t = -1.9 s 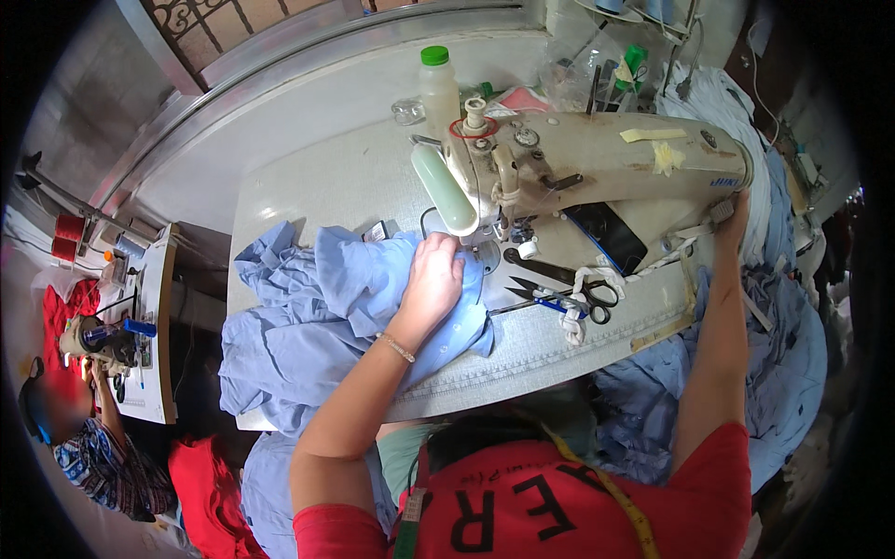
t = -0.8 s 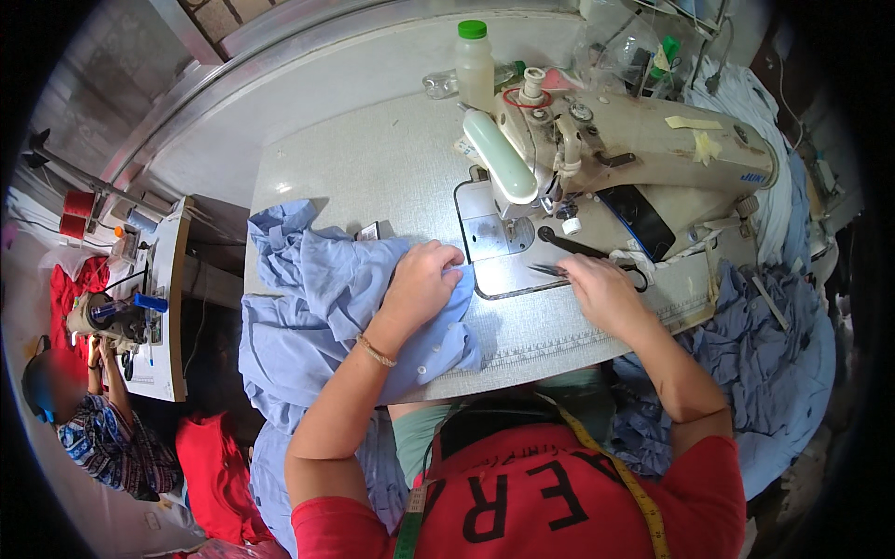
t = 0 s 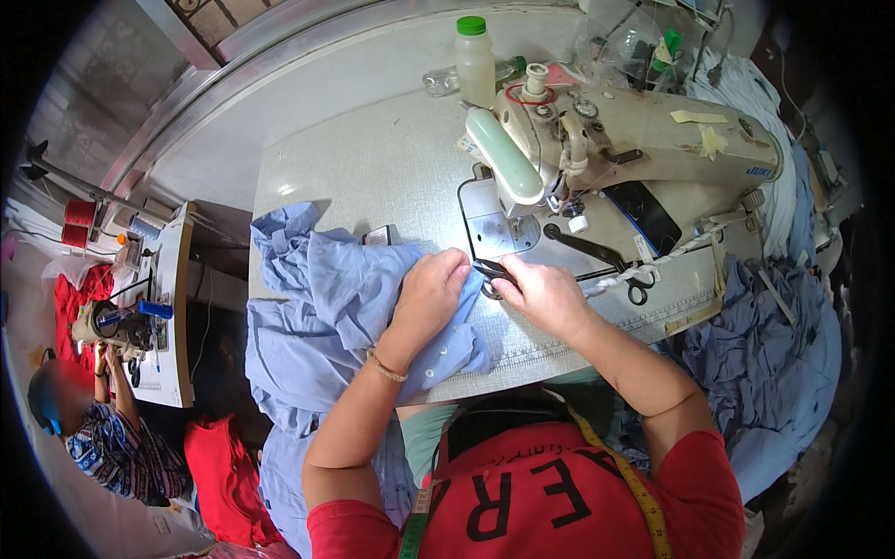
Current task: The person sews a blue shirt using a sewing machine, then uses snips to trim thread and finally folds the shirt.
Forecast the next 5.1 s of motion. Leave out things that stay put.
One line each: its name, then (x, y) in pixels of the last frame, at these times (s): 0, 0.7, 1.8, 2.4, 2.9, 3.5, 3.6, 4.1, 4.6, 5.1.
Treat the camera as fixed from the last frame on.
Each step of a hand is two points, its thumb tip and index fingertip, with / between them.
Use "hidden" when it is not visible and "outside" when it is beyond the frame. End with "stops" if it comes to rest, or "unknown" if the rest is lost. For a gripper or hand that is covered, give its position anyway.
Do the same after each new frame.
black and blue thread snips: (503, 274) (515, 272) (542, 254) (516, 277) (514, 276) (504, 281) (503, 281) (504, 280) (497, 274) (517, 276)
left hand: (466, 269)/(463, 266) (456, 258)/(457, 261) (429, 244)/(418, 222) (472, 287)/(459, 281) (471, 282)/(463, 275) (463, 278)/(459, 266) (463, 277)/(459, 266) (463, 276)/(464, 267) (460, 275)/(464, 264) (466, 293)/(472, 286)
right hand: (496, 285)/(510, 273) (499, 284)/(504, 268) (533, 264)/(547, 257) (512, 290)/(522, 278) (507, 286)/(517, 276) (490, 282)/(502, 300) (488, 282)/(501, 298) (488, 288)/(497, 279) (488, 282)/(496, 286) (517, 288)/(523, 273)

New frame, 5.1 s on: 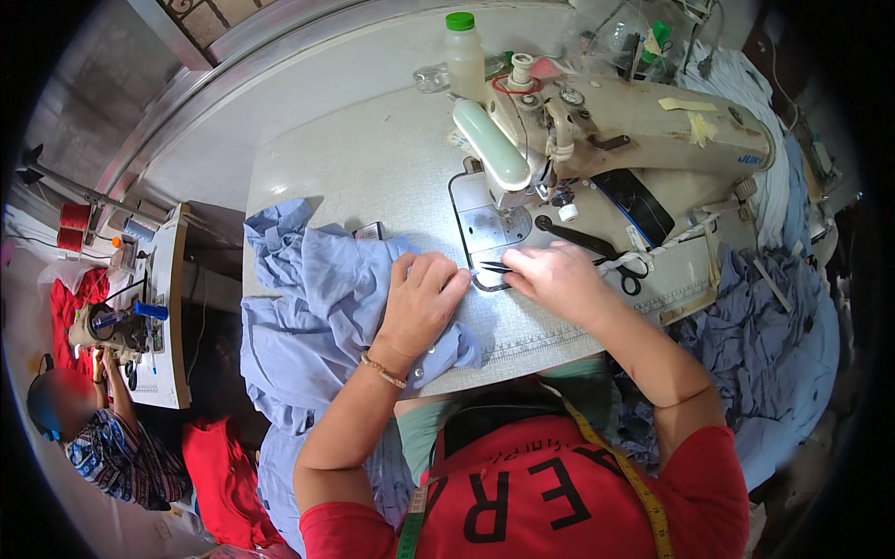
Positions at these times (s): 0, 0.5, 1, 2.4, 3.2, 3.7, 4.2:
light blue button shirt: (344, 305) (345, 304) (344, 306) (350, 318) (356, 334) (367, 337) (382, 348)
black and blue thread snips: (509, 268) (497, 278) (565, 249) (549, 255) (549, 255) (549, 255) hidden
right hand: (510, 280)/(515, 265) (508, 284)/(508, 279) (543, 254)/(541, 237) (483, 333)/(480, 321) (501, 372)/(486, 364) (438, 305)/(432, 284) (506, 249)/(492, 244)

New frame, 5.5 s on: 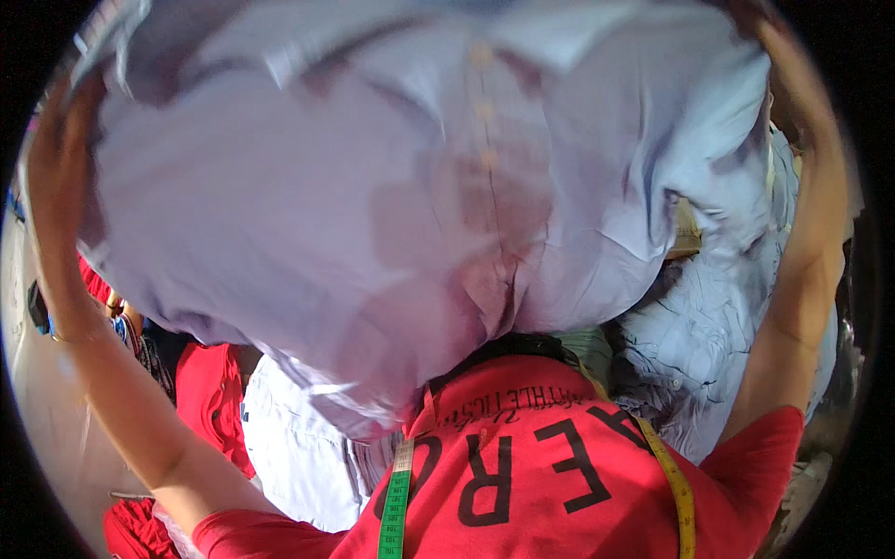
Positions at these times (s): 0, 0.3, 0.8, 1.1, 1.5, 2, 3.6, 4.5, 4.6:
light blue button shirt: (434, 203) (458, 231) (464, 236) (464, 235) (464, 235) (464, 234) (464, 228) (458, 231) (457, 231)
right hand: (750, 27)/(732, 2) (635, 135)/(621, 138) (539, 181)/(541, 170) (502, 221)/(506, 207) (504, 214)/(508, 206) (485, 197)/(486, 191) (485, 207)/(490, 199) (460, 203)/(463, 198) (460, 203)/(462, 197)

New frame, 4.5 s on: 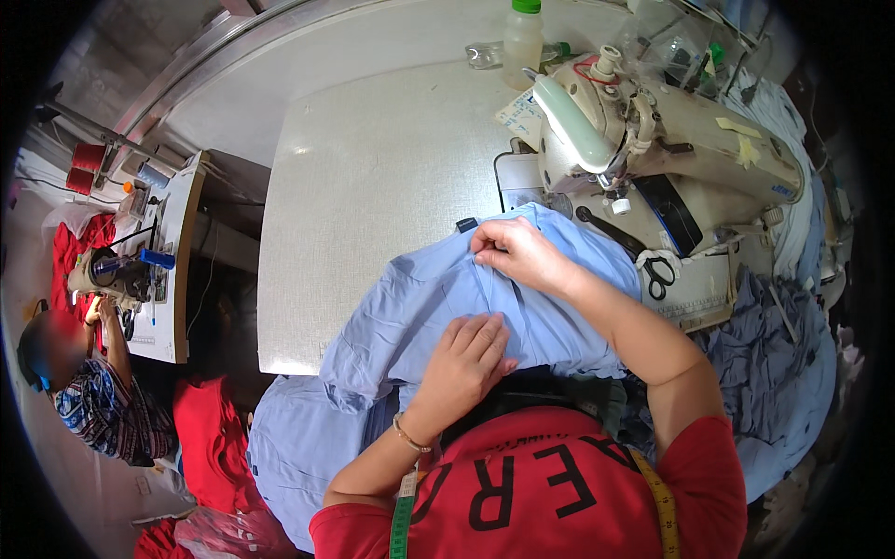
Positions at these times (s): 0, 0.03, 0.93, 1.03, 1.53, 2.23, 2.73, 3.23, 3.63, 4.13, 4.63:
light blue button shirt: (475, 300) (475, 301) (476, 305) (473, 304) (473, 307) (473, 307) (473, 304) (473, 303) (482, 308) (481, 318) (475, 325)
left hand: (508, 362)/(504, 332) (508, 362)/(505, 333) (518, 378)/(509, 346) (519, 376)/(509, 346) (519, 377)/(509, 350) (518, 377)/(510, 350) (506, 368)/(493, 334) (472, 349)/(457, 319) (401, 383)/(397, 370) (385, 385)/(376, 359) (348, 420)/(353, 391)
right hand: (477, 258)/(480, 250) (477, 258)/(480, 250) (476, 264)/(476, 257) (476, 264)/(476, 257) (478, 253)/(479, 248) (481, 276)/(486, 262) (479, 258)/(481, 253) (488, 247)/(482, 243) (568, 298)/(553, 291) (612, 357)/(612, 338) (557, 341)/(564, 311)

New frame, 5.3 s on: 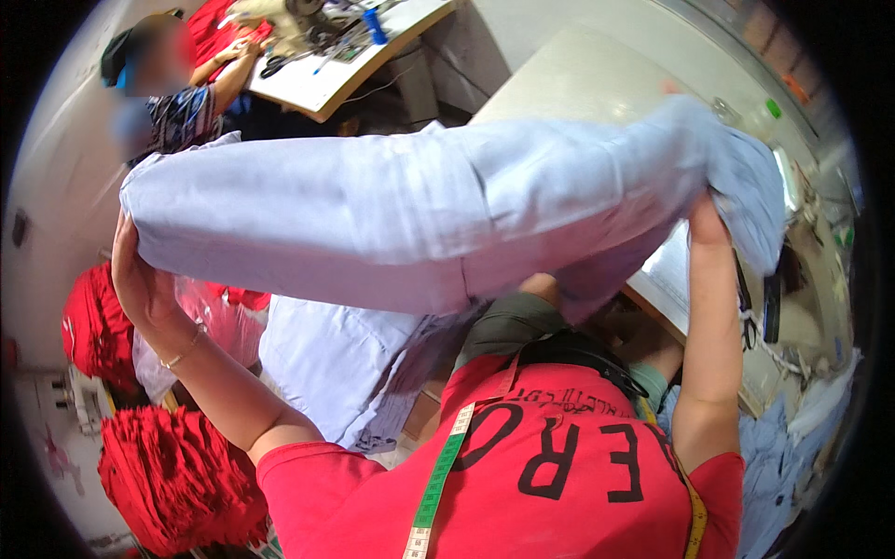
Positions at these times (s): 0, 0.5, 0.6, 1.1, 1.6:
light blue button shirt: (447, 210) (234, 223) (229, 210) (365, 314) (355, 308)
left hand: (125, 229)/(137, 192) (68, 356)/(58, 333) (96, 396)/(92, 377) (334, 442)/(330, 434) (373, 337)/(368, 321)
right hand: (726, 155)/(692, 120) (363, 42)/(338, 13) (402, 86)/(370, 69) (486, 236)/(472, 237) (427, 357)/(394, 348)

